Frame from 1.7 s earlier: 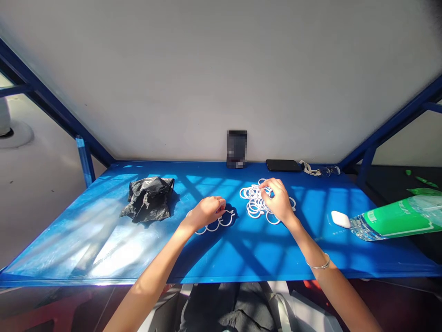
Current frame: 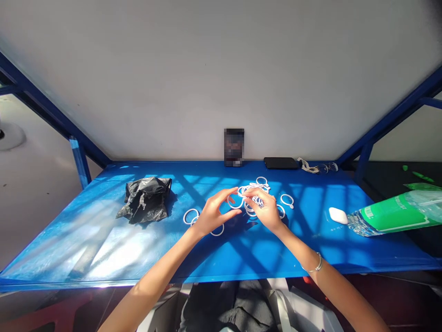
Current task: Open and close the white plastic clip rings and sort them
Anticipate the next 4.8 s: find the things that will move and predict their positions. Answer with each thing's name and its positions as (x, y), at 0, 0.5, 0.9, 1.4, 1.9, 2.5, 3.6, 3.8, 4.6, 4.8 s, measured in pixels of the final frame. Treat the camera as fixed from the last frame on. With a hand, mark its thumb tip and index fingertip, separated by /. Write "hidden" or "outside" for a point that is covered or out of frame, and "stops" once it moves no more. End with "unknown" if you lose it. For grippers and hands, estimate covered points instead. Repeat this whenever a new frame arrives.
white plastic clip ring: (235, 200) (236, 203) (240, 194) (266, 190) hidden hidden hidden hidden hidden hidden
white plastic clip ring: (217, 228) (217, 228) (217, 228) (219, 223) (235, 211) (236, 205) (235, 206) (235, 208) (267, 191) hidden
white plastic clip ring: (191, 217) (191, 217) (191, 217) (191, 217) (191, 217) (191, 217) (191, 217) (191, 217) (194, 216) (204, 211)
white plastic clip ring: (198, 225) (198, 225) (198, 225) (198, 225) (198, 225) (198, 225) (198, 225) (198, 225) (199, 225) (210, 215)
left hand: (241, 211)/(240, 189) (242, 212)/(240, 195) (239, 216)/(234, 188) (218, 216)/(214, 218) (234, 204)/(234, 209) (240, 204)/(240, 215) (241, 213)/(239, 200) (242, 213)/(239, 202) (193, 209)/(194, 211) (200, 203)/(202, 206)
right hand: (244, 198)/(243, 197) (246, 200)/(245, 204) (249, 193)/(248, 194) (265, 187)/(261, 190) (239, 204)/(233, 204) (243, 197)/(241, 200) (243, 202)/(242, 203) (244, 202)/(242, 205) (266, 188)/(262, 189) (262, 188)/(258, 190)

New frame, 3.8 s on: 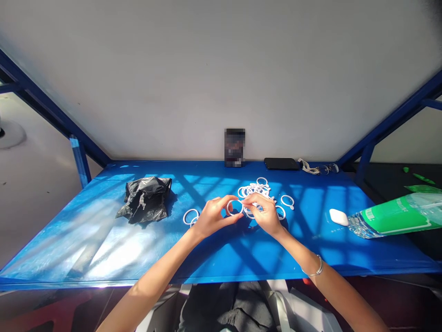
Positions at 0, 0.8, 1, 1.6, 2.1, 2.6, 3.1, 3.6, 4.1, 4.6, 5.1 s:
white plastic clip ring: (235, 208) (267, 192) hidden hidden hidden hidden hidden hidden hidden hidden hidden
white plastic clip ring: (191, 217) (193, 216) (204, 211) (233, 201) (229, 201) (231, 200) (234, 205) (259, 195) (266, 191) hidden hidden
white plastic clip ring: (198, 224) (199, 226) (209, 215) (235, 206) (234, 205) (234, 205) (234, 208) (234, 206) (234, 205) (244, 205) (241, 203)
left hand: (242, 214)/(239, 202) (193, 209)/(194, 211) (200, 203)/(202, 207) (225, 198)/(225, 202) (230, 200)/(228, 196) (236, 206)/(235, 192) (240, 210)/(230, 207) (236, 210)/(234, 196) (230, 208)/(230, 212) (234, 212)/(240, 215) (245, 221)/(241, 192)
right hand: (245, 203)/(242, 206) (266, 189)/(262, 189) (262, 189)/(258, 191) (238, 211)/(227, 198) (240, 205)/(235, 202) (242, 202)/(238, 199) (247, 202)/(242, 209) (255, 190)/(252, 190) (264, 187)/(262, 189) (247, 197)/(244, 195) (249, 195)/(250, 195)

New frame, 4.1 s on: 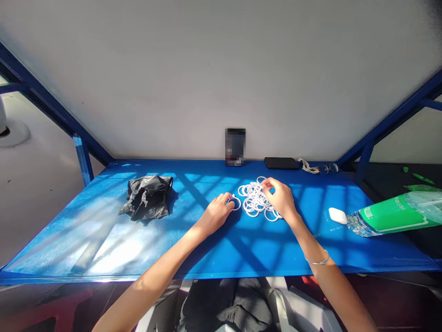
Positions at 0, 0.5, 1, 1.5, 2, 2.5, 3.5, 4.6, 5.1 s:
white plastic clip ring: (234, 203) (245, 202) (242, 200) (235, 204) (235, 202) (234, 201) (244, 208) hidden hidden
left hand: (230, 206)/(230, 210) (234, 209)/(241, 212) (245, 218)/(241, 190) (242, 210)/(239, 193) (240, 208)/(240, 194) (240, 208)/(238, 192) (247, 216)/(247, 201) (242, 214)/(244, 214) (238, 216)/(235, 218)
right hand: (264, 186)/(262, 187) (247, 195)/(244, 193) (249, 193)/(250, 193) (241, 200)/(243, 200) (243, 199)/(241, 198) (244, 200)/(243, 202) (290, 191)/(285, 185) (244, 202)/(241, 202) (247, 191)/(245, 182)

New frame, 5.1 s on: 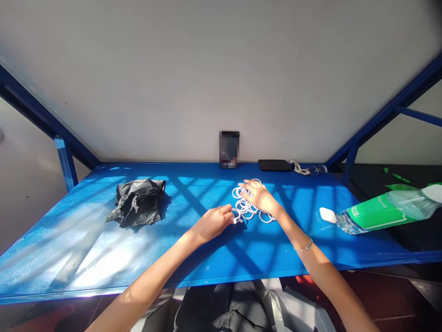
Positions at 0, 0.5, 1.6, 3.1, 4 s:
pile of white plastic clip rings: (253, 203) (272, 213) (276, 210) stops
white plastic clip ring: (235, 217) (254, 218) (235, 209) (200, 193) (200, 193)
left hand: (233, 219)/(230, 221) (255, 214)/(253, 216) (240, 206)/(233, 214) (234, 211)/(233, 210) (235, 205)/(229, 216)

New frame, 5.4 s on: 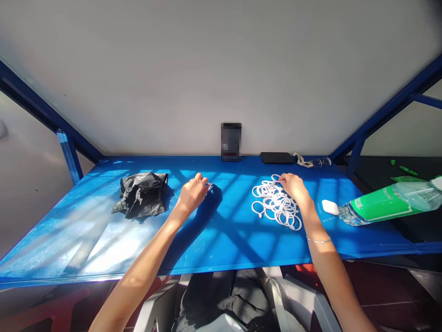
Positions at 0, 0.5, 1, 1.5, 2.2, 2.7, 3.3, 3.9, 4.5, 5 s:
white plastic clip ring: (276, 179) (233, 194) (237, 202) (237, 202) (234, 194) (210, 182) (213, 183) stops
white plastic clip ring: hidden hidden hidden hidden hidden (268, 184) (233, 195) (237, 203) (224, 190) (209, 178)
left hand: (208, 185)/(206, 187) (234, 199)/(238, 194) (240, 199)/(237, 207) (237, 197)/(226, 206) (233, 193)/(225, 204) (212, 182)/(211, 187) (231, 192)/(233, 195) (238, 201)/(234, 210) (228, 190)/(225, 198) (212, 186)/(211, 193)
right hand: (283, 178)/(279, 181) (238, 195)/(235, 197) (237, 194)/(238, 203) (241, 195)/(245, 203) (240, 191)/(238, 194) (266, 181)/(267, 188) (236, 200)/(233, 204) (236, 198)/(240, 206) (243, 188)/(240, 190) (263, 183)/(262, 187)

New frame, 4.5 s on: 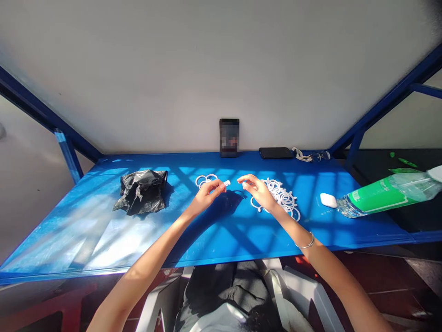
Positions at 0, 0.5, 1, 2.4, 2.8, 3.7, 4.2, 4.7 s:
white plastic clip ring: (223, 185) (208, 175) hidden (210, 177) stops
white plastic clip ring: hidden (264, 182) (251, 181) (233, 192) (211, 178) hidden hidden hidden
white plastic clip ring: hidden hidden hidden hidden (257, 187) (249, 191) (241, 199) (236, 199)
left hand: (227, 185)/(224, 194) (212, 182)/(210, 189) (212, 183)/(215, 181) (232, 188)/(226, 199) (214, 179)/(213, 186) (234, 198)/(241, 190) (232, 197)/(240, 197) (240, 199)/(237, 206)
right hand: (242, 183)/(239, 185) (262, 178)/(261, 182) (251, 177)/(254, 176) (239, 186)/(240, 194) (250, 182)/(256, 186) (248, 182)/(251, 189) (237, 190)/(238, 194) (237, 191)/(241, 203)

